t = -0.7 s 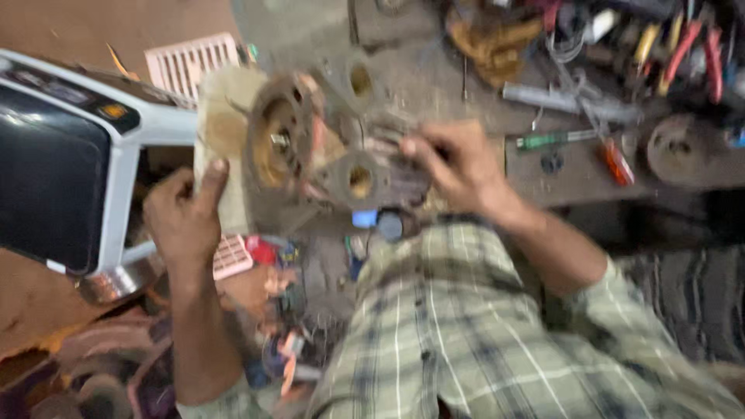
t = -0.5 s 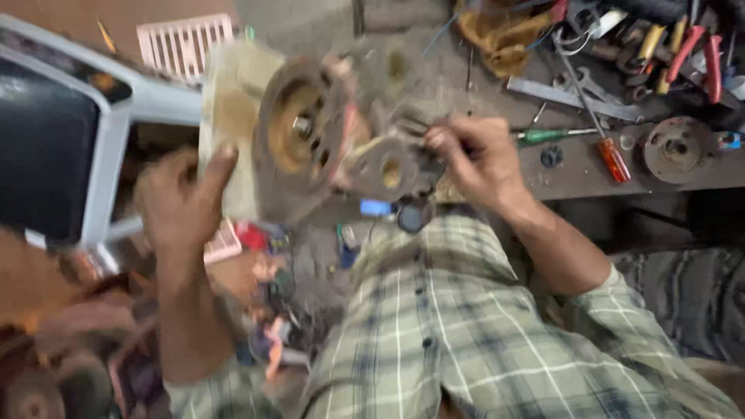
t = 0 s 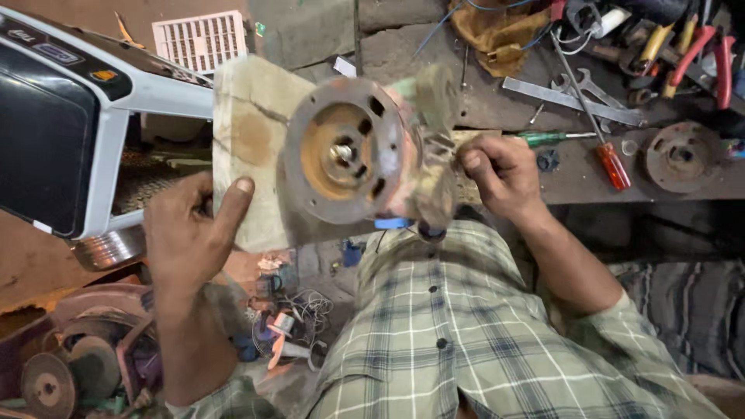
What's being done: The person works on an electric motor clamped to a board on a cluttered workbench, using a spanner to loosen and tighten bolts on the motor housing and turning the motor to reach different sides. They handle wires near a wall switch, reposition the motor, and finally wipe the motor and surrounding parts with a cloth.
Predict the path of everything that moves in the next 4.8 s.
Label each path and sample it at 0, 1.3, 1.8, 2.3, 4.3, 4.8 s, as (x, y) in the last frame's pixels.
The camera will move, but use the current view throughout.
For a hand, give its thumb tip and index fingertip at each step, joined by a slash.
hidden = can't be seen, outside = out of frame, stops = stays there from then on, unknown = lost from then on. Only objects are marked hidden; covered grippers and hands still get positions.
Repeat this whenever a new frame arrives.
rusty electric pump motor on a wooden board: (349, 155) (380, 188) (395, 181) (404, 181) (420, 178) (420, 178)
brown cloth rag: (498, 35) (498, 35) (498, 35) (498, 35) (482, 24) (496, 5)
left hand: (237, 186)/(226, 200) (216, 82)/(282, 110) (286, 80)/(323, 102) (316, 91)/(342, 114) (263, 129)/(275, 126) (428, 210)/(423, 200)
right hand: (463, 151)/(461, 160) (480, 162)/(470, 161) (465, 165)/(461, 176) (455, 166)/(458, 174) (468, 36)/(476, 3) outside

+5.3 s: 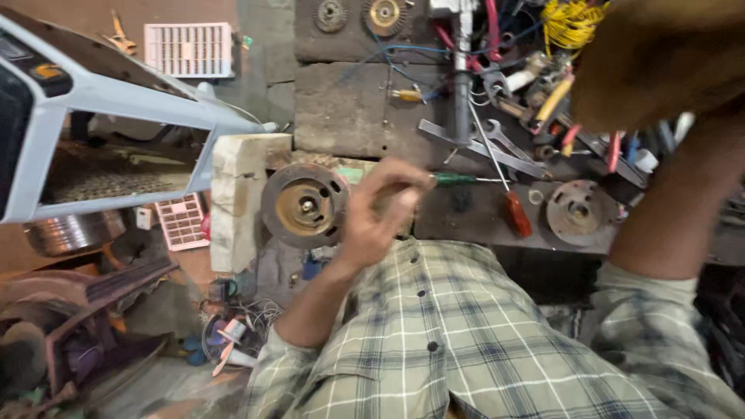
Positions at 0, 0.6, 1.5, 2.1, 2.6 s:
brown cloth rag: (458, 86) (507, 134) (502, 179) (497, 148) (504, 152)
left hand: (410, 195)/(419, 182) (534, 235)/(523, 156) (512, 216)/(504, 167) (492, 166)/(494, 151) (529, 231)/(520, 192)

